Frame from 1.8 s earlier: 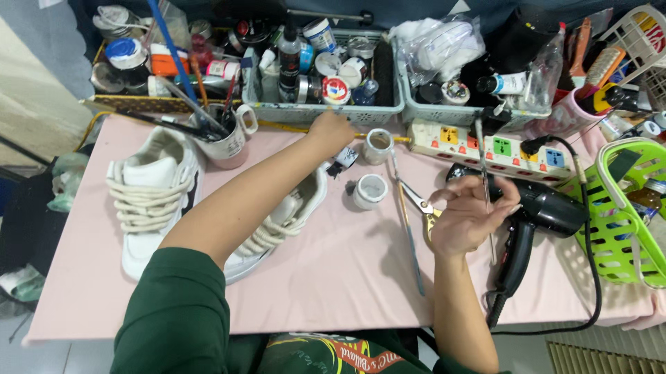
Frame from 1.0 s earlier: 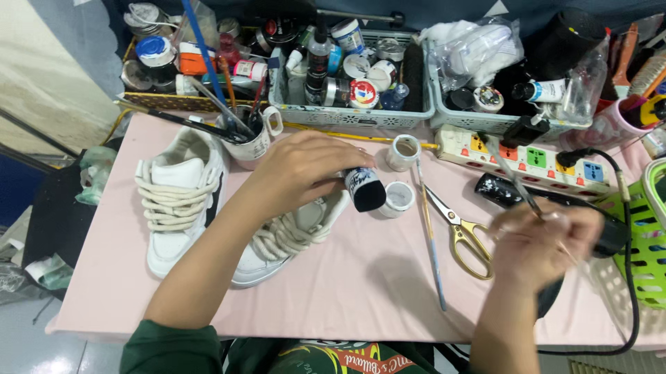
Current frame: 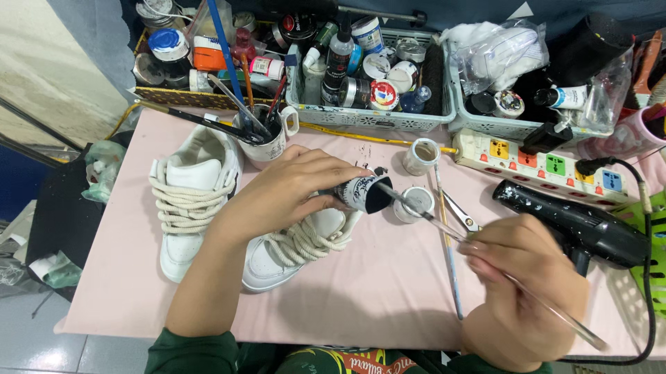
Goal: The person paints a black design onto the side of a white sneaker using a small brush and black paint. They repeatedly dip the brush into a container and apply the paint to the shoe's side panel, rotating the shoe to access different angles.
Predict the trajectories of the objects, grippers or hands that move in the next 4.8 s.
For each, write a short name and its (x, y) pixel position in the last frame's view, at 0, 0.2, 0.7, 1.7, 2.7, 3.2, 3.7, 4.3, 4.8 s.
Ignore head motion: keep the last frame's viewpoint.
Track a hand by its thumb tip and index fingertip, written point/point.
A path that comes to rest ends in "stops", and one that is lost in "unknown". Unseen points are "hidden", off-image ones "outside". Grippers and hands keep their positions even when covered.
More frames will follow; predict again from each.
clear-handled paintbrush: (491, 262) (475, 267) (465, 252) (488, 152) (482, 180) (536, 184) (496, 165) (451, 224) (544, 190)
black paint tube: (359, 193) (359, 192) (354, 187) (329, 153) (341, 165) (324, 157) (339, 165) (353, 184) (343, 156)
left hand: (332, 207)/(364, 170) (332, 204)/(364, 170) (332, 199)/(359, 165) (317, 174)/(334, 130) (323, 175)/(348, 141) (312, 176)/(330, 133) (326, 173)/(343, 138) (319, 177)/(358, 156) (332, 183)/(339, 130)
right hand: (469, 255)/(484, 248) (444, 268)/(466, 259) (438, 242)/(456, 250) (549, 122)/(526, 139) (508, 183)/(507, 174) (608, 183)/(601, 180) (550, 148)/(532, 170) (430, 220)/(440, 213) (542, 183)/(547, 195)

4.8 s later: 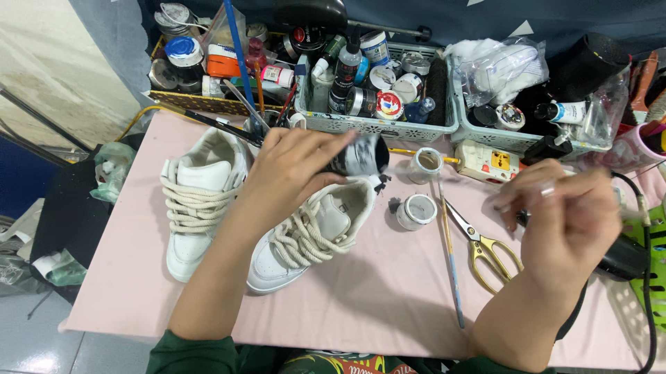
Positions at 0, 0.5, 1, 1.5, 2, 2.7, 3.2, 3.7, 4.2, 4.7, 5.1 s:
clear-handled paintbrush: (541, 191) (543, 160) (563, 171) (610, 178) (615, 165) (638, 172) (639, 176) (614, 178) (615, 164) (614, 162) (648, 146)
black paint tube: (352, 156) (332, 136) (344, 139) (397, 166) (408, 165) (395, 182) (370, 152) (378, 156) (388, 144) stops
white sneaker with black design: (309, 234) (309, 234) (309, 234) (309, 234) (313, 245) (318, 238) (318, 238) (318, 238) (314, 244) (312, 223) (346, 170)
left hand: (340, 182)/(349, 131) (312, 128)/(338, 132) (353, 153)/(343, 129) (405, 162)/(384, 124) (366, 208)/(350, 207) (405, 175)/(395, 158) (364, 167)/(354, 158) (363, 177)/(355, 165) (368, 213)/(345, 203) (343, 190)/(319, 190) (279, 154)/(289, 150)
right hand: (539, 185)/(544, 196) (609, 159)/(590, 176) (633, 165)/(591, 195) outside/(646, 218) outside outside outside outside/(665, 195) outside outside/(657, 188) outside/(651, 207)

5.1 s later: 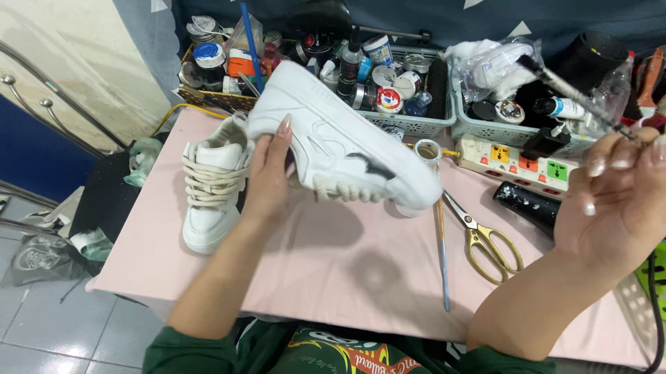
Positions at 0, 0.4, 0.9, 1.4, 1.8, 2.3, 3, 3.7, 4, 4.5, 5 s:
clear-handled paintbrush: (609, 119) (581, 142) (493, 225) (428, 231) (422, 230) (424, 233) (427, 233) (434, 225) stops
white sneaker with black design: (341, 145) (359, 179) (341, 166) (337, 170) stops
left hand: (284, 131)/(295, 131) (290, 160)/(317, 144) (312, 185)/(315, 163) (312, 206)/(326, 181) (313, 209)/(327, 181) (317, 207)/(322, 178) (318, 208)/(328, 180) (318, 210)/(327, 180) (317, 209)/(330, 179) (316, 212)/(331, 179) (314, 210)/(341, 181)
right hand: (654, 164)/(613, 175) (628, 181)/(589, 190) (524, 231)/(529, 234) (434, 222)/(447, 225) (423, 219)/(436, 226) (424, 222)/(440, 228) (428, 221)/(444, 226) (433, 213)/(448, 220) stops

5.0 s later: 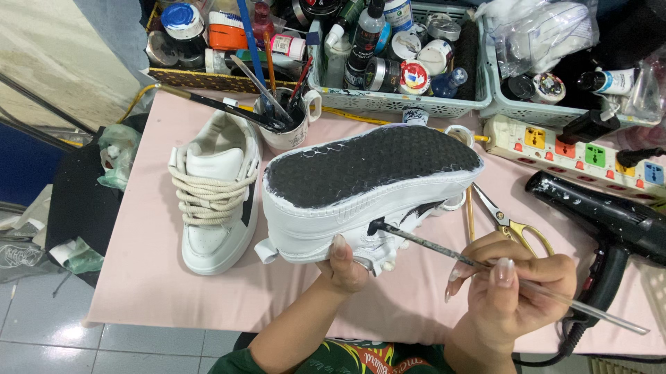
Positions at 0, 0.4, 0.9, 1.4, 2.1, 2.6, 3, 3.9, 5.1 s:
clear-handled paintbrush: (508, 276) (513, 275) (511, 282) (517, 281) (516, 281) (524, 275) (516, 277) (527, 273) (525, 273)
white sneaker with black design: (366, 192) (365, 192) (367, 193) (363, 193) (363, 193) (361, 194) (359, 193) (358, 193) (353, 194)
left hand: (345, 244)/(369, 194) (340, 248)/(377, 199) (341, 250)/(372, 197) (330, 251)/(364, 200) (329, 252)/(360, 203) (328, 254)/(359, 202) (326, 254)/(357, 200) (323, 255)/(357, 203) (320, 251)/(351, 198)
right hand: (508, 258)/(524, 267) (514, 258)/(526, 268) (505, 265)/(521, 273) (521, 264)/(536, 271) (520, 261)/(533, 272) (525, 259)/(538, 268) (522, 258)/(533, 270) (531, 254)/(538, 268) (525, 252)/(532, 266)

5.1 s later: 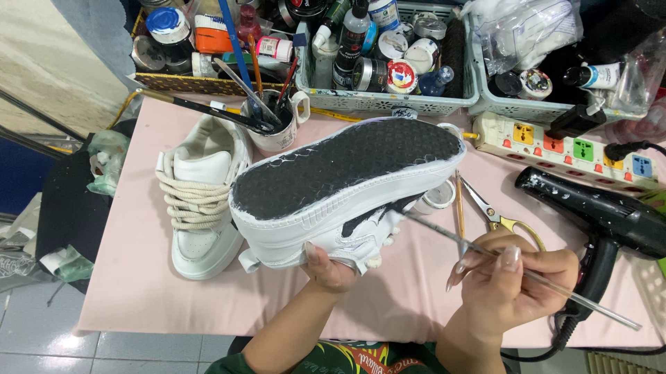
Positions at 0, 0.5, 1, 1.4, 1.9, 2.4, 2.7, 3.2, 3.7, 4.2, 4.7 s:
clear-handled paintbrush: (512, 266) (509, 267) (503, 247) (500, 259) (501, 267) (503, 266) (500, 267) (504, 262) (505, 259) (516, 260) (512, 265)
right hand: (511, 245)/(519, 258) (509, 245)/(519, 260) (522, 229)/(512, 248) (514, 241)/(512, 254) (512, 245)/(515, 258) (511, 246)/(516, 255) (510, 242)/(512, 257) (517, 241)/(517, 254) (520, 239)/(517, 254) (525, 235)/(518, 253) (525, 242)/(517, 257)

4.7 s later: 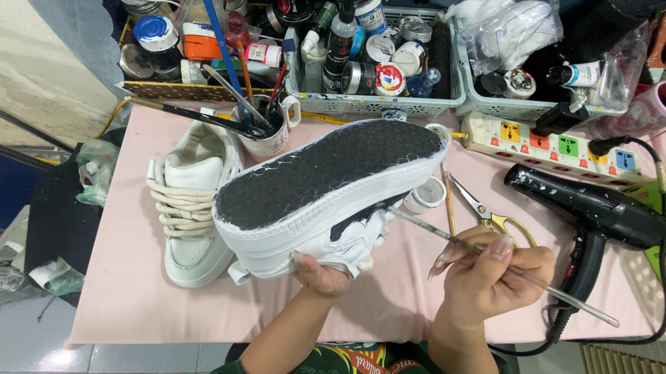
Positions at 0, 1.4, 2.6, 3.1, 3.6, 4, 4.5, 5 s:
clear-handled paintbrush: (497, 262) (494, 261) (496, 260) (493, 262) (502, 261) (512, 261) (504, 265) (551, 256)
white sneaker with black design: (326, 198) (323, 198) (322, 199) (321, 199) (322, 200) (317, 200) (319, 201) (303, 197)
left hand: (302, 257)/(325, 199) (300, 256)/(312, 200) (299, 256)/(314, 199) (296, 255)/(312, 199) (299, 260)/(318, 207) (293, 260)/(310, 200) (295, 259)/(311, 200) (274, 245)/(262, 198)
right hand: (509, 239)/(503, 254) (507, 241)/(504, 254) (510, 236)/(507, 251) (500, 237)/(500, 251) (509, 234)/(504, 251) (526, 238)/(518, 255) (512, 239)/(511, 254) (574, 247)/(555, 252)

